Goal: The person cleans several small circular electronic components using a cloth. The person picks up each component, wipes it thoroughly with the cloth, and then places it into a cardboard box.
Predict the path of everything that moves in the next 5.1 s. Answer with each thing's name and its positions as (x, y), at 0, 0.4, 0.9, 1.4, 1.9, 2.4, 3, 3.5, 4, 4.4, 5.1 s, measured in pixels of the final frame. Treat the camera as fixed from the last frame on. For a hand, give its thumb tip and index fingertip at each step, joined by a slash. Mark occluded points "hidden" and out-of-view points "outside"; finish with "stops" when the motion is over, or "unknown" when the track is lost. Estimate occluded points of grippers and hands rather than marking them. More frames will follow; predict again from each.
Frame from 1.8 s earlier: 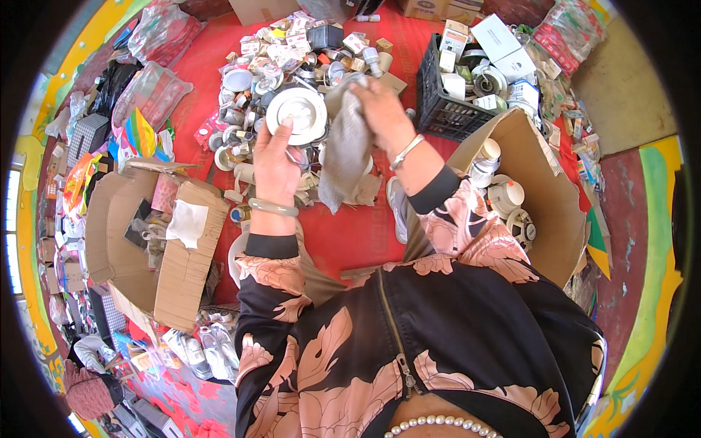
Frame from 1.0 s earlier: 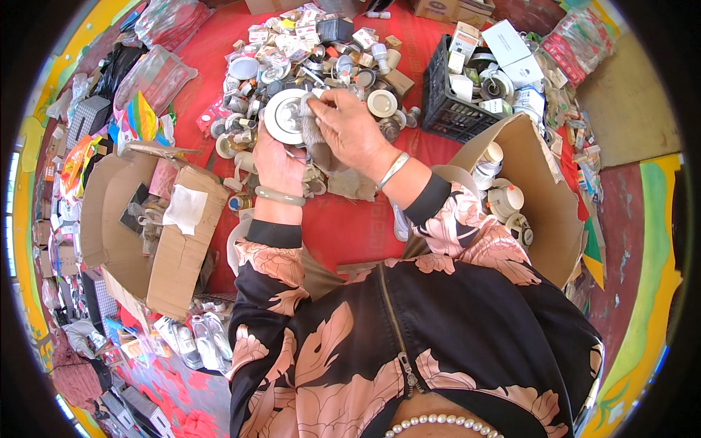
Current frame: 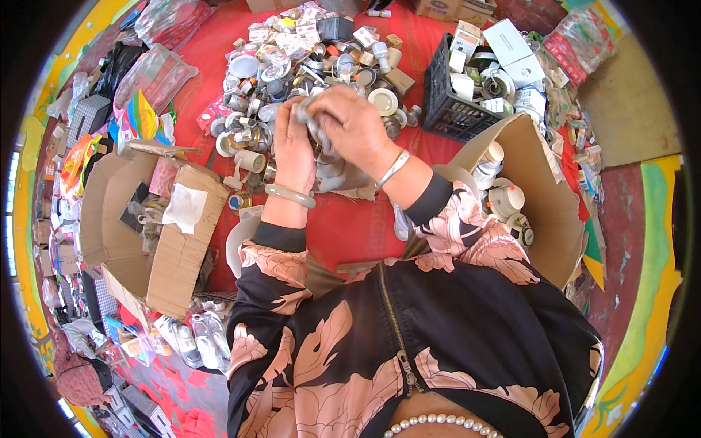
grey cloth: (324, 140) (341, 143) (380, 112) (339, 147) (329, 165) (308, 153) (346, 150) (322, 152) (310, 157) (340, 177) (411, 244)
small white downlight with clear lens: (308, 116) (317, 121) (295, 116) (308, 125) (296, 117) (306, 112) (282, 115) (294, 115) (291, 118) (295, 119) (320, 154)
left hand: (294, 109)/(305, 100) (293, 106)/(304, 100) (274, 112)/(285, 102) (284, 109)/(297, 103) (266, 110)/(279, 100) (278, 111)/(290, 107) (254, 108)/(262, 98) (266, 111)/(279, 102) (262, 114)/(276, 103) (266, 116)/(281, 105) (307, 135)/(337, 124)
right hand: (320, 116)/(314, 110) (338, 97)/(333, 93) (395, 63)/(385, 55) (333, 118)/(310, 94) (328, 119)/(315, 111) (312, 139)/(304, 132) (353, 102)/(346, 99) (323, 127)/(315, 124) (324, 129)/(314, 131) (318, 136)/(307, 134) (472, 274)/(462, 256)

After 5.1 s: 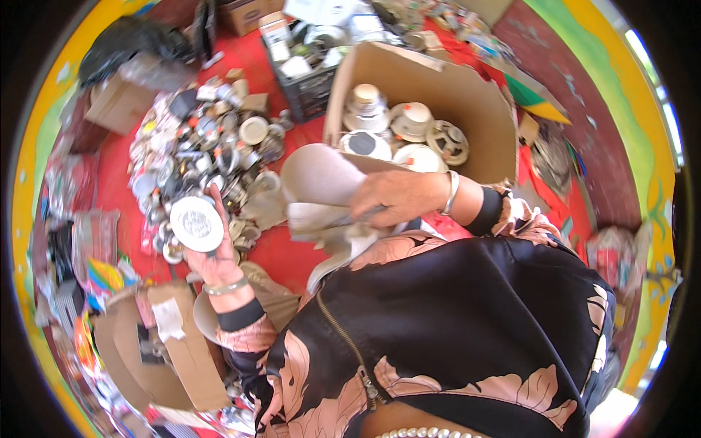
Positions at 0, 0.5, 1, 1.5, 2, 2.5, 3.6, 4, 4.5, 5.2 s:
grey cloth: (334, 228) (356, 229) (356, 229) (356, 229) (356, 229) (296, 227) (276, 136) (180, 208) (222, 99) (224, 191)
small white downlight with clear lens: (197, 223) (358, 174) (399, 133) (397, 144) hidden hidden hidden hidden hidden hidden
larger white downlight with dark grey back: hidden hidden hidden hidden (212, 209) (219, 211) (182, 199) (169, 210) (173, 194) (206, 215)
left hand: (181, 218)/(191, 195) (324, 163)/(335, 146) (250, 201)/(262, 198) (238, 216)/(250, 212) (188, 248)/(195, 244) (215, 229)/(215, 229) (171, 218)/(171, 209) (154, 215)/(154, 195) (150, 212)/(154, 200) (178, 211)/(186, 202)
right hand: (375, 222)/(355, 214) (371, 206)/(357, 139) (400, 140)/(407, 127) (402, 145)/(403, 137) (341, 115)/(330, 109) (275, 223)/(269, 219) (256, 96)/(238, 104) (151, 196)/(144, 175) (192, 86)/(186, 70) (184, 197)/(178, 186)

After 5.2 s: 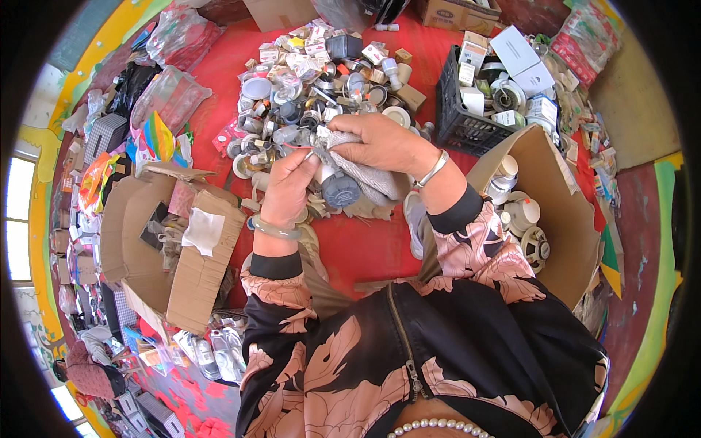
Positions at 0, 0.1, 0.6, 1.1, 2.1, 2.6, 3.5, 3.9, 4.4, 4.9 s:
grey cloth: (365, 170) (366, 167) (370, 170) (382, 122) (352, 160) (334, 174) (357, 159) (343, 168) (394, 110) (370, 162)
larger white downlight with dark grey back: (333, 178) (331, 176) (341, 179) (280, 151) (304, 143) (287, 138) (317, 119) (314, 108) (302, 131) (319, 149)
left hand: (313, 157)/(327, 155) (305, 153)/(319, 150) (323, 157)/(334, 159) (241, 155)/(250, 139) (271, 143)/(280, 126) (257, 145)/(270, 126) (264, 124)/(280, 116) (316, 131)/(324, 120) (268, 133)/(279, 120) (283, 137)/(300, 130)
right hand: (337, 153)/(334, 135) (342, 151)/(338, 134) (334, 149)/(339, 140) (404, 70)/(386, 69) (338, 125)/(321, 115) (320, 141)/(311, 134) (353, 107)/(340, 107) (347, 117)/(338, 117) (391, 64)/(395, 53) (346, 130)/(338, 112)

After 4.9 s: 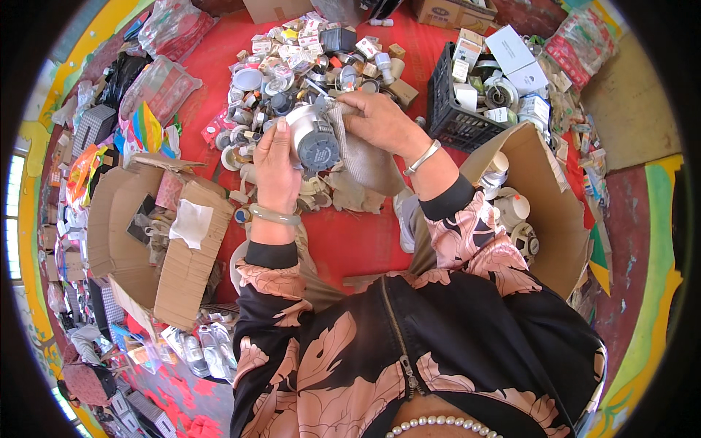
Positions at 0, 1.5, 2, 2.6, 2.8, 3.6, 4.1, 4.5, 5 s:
grey cloth: (364, 153) (390, 129) (359, 132) (327, 134) (365, 140) (342, 90) (398, 106) (323, 112) (368, 149)
larger white downlight with dark grey back: (313, 138) (311, 114) (337, 145) (303, 125) (305, 128) (326, 100) (275, 121) (318, 126) (311, 132)
left hand: (278, 124)/(295, 118) (273, 124)/(290, 114) (300, 136)/(313, 136) (272, 133)/(287, 123) (264, 132)/(278, 118) (279, 116)/(304, 107) (222, 130)/(256, 98) (289, 124)/(309, 100) (273, 122)/(300, 104)
right hand: (343, 119)/(335, 102) (375, 90)/(374, 79) (340, 125)/(330, 98) (333, 120)/(328, 96) (344, 116)/(338, 102) (351, 96)/(344, 76) (409, 55)/(416, 40) (333, 120)/(328, 104) (379, 133)/(365, 132)

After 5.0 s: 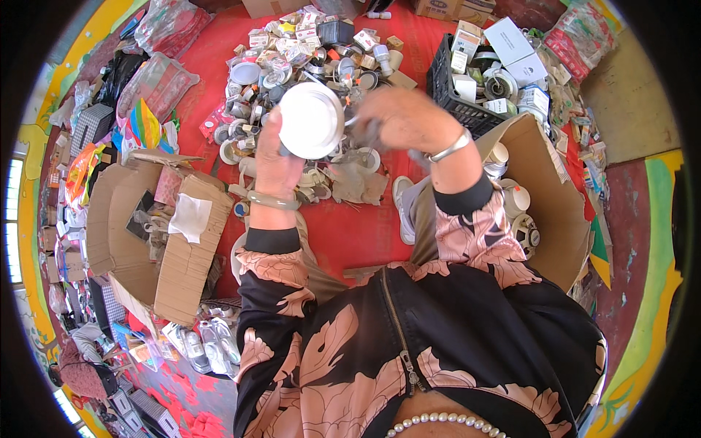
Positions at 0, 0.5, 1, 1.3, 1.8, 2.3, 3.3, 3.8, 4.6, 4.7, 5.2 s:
grey cloth: (367, 137) (312, 105) (345, 169) (409, 116) (385, 91) (283, 148) (299, 145) (294, 166) (288, 127) (284, 130) (337, 143)
larger white downlight with dark grey back: (310, 120) (309, 125) (311, 113) (287, 120) (280, 129) (282, 137) (284, 125) (274, 130) (283, 133) (284, 136) (297, 134)
left hand: (271, 110)/(299, 93) (277, 105)/(303, 95) (291, 118)/(296, 98) (240, 115)/(276, 93) (242, 126)/(264, 106) (270, 128)/(290, 117) (257, 127)/(270, 107) (242, 131)/(263, 108) (251, 132)/(274, 111) (252, 132)/(278, 112) (267, 127)/(288, 114)
right hand: (379, 122)/(364, 120) (322, 126)/(309, 116) (322, 128)/(308, 116) (398, 59)/(386, 45) (392, 50)/(379, 38) (293, 155)/(260, 136) (302, 138)/(275, 117) (316, 149)/(282, 140) (299, 146)/(270, 133) (298, 152)/(269, 142) (337, 93)/(315, 69)

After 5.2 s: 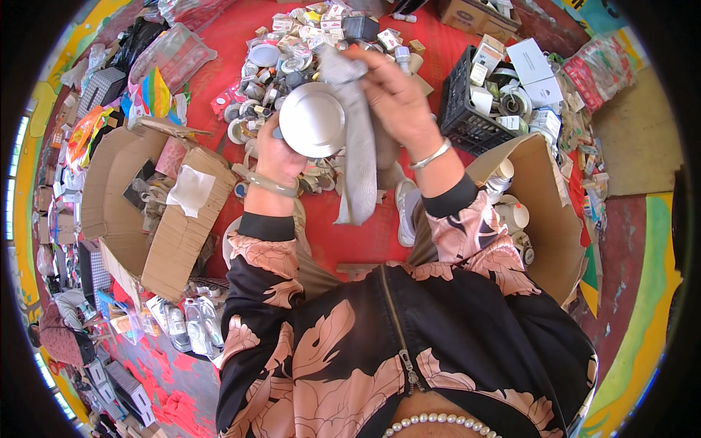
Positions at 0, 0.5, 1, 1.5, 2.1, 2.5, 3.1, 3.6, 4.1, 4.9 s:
grey cloth: (357, 131) (318, 135) (330, 109) (311, 103) (382, 110) (312, 120) (347, 176) (343, 170) (356, 178) (361, 123)
larger white downlight with dark grey back: (313, 119) (295, 117) (284, 106) (311, 125) (289, 110) (315, 124) (320, 118) (317, 117) (320, 116) (301, 111)
left hand: (284, 108)/(308, 98) (269, 109)/(291, 98) (259, 104)/(278, 84) (290, 107)/(310, 97) (252, 108)/(274, 86) (283, 111)/(311, 99) (299, 102)/(310, 88) (293, 98)/(312, 89) (290, 94)/(313, 89) (265, 109)/(287, 85)
right hand: (363, 82)/(346, 55) (337, 154)/(307, 164) (316, 122)/(303, 86) (324, 148)/(283, 120) (409, 62)/(410, 35) (321, 151)/(315, 145) (326, 133)/(327, 127) (329, 126)/(332, 125) (328, 130)/(328, 124) (403, 62)/(402, 58)

